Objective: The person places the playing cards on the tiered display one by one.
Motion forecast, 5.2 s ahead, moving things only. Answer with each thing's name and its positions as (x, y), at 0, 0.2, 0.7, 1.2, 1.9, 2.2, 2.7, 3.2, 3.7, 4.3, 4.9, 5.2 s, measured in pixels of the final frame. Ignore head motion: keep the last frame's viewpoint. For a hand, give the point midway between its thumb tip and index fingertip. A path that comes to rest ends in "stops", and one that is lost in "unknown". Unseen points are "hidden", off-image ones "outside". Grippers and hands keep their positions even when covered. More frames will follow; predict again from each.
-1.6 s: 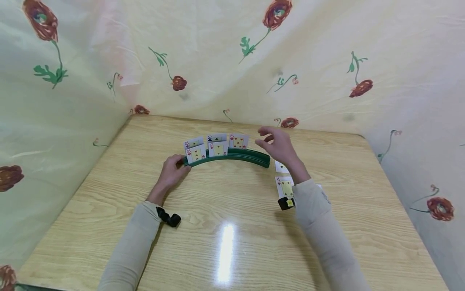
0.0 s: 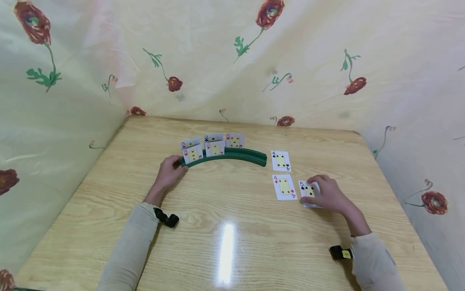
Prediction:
five of spades playing card: (310, 194) (310, 193) (311, 193) (312, 193) (315, 195) (319, 194) (319, 187) (311, 169) (287, 154) (265, 147) (248, 143) (242, 144)
right hand: (311, 192) (313, 196) (314, 198) (314, 194) (322, 191) (328, 187) (334, 180) (328, 164) (304, 148) (280, 139) (261, 135) (255, 137)

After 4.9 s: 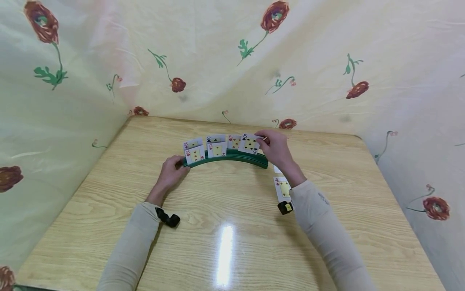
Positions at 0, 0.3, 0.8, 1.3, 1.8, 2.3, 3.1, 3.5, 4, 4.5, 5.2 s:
five of spades playing card: (250, 145) (245, 145) (238, 147) stops
right hand: (263, 137) (257, 139) (250, 141) (248, 144) (250, 142) (272, 138) (286, 158) (285, 165) stops

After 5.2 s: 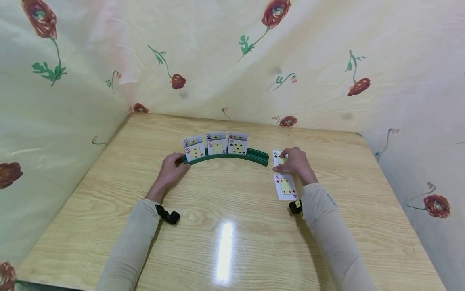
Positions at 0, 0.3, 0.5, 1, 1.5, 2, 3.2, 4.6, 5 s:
four of clubs playing card: (280, 160) (281, 160) (282, 159) (283, 158) (284, 159) (286, 157) (273, 143) (261, 143) (259, 143)
right hand: (285, 163) (285, 162) (287, 157) (288, 157) (291, 154) (299, 148) (286, 135) (273, 136) (271, 138)

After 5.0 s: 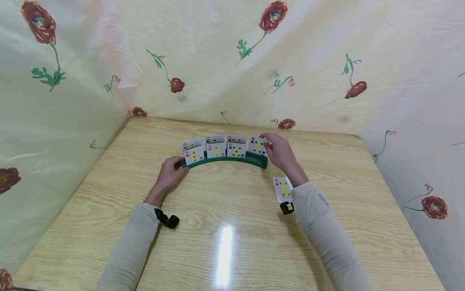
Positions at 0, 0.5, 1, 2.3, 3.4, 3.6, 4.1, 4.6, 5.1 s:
right hand: (270, 140) (271, 142) (278, 144) (295, 172) (292, 191) (290, 192) (289, 193) (288, 193) (289, 185)

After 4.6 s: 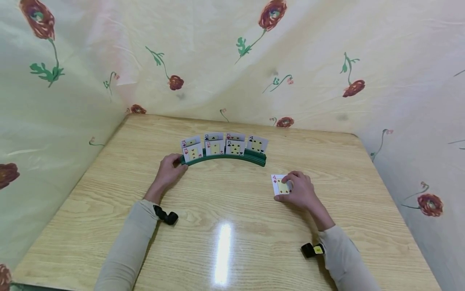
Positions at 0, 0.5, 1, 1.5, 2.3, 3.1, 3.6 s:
four of diamonds playing card: (282, 185) (282, 184) (285, 185) (285, 182) (275, 164) (263, 150) (259, 151)
right hand: (286, 190) (287, 183) (291, 182) (298, 174) (289, 158) (279, 144) (272, 145)

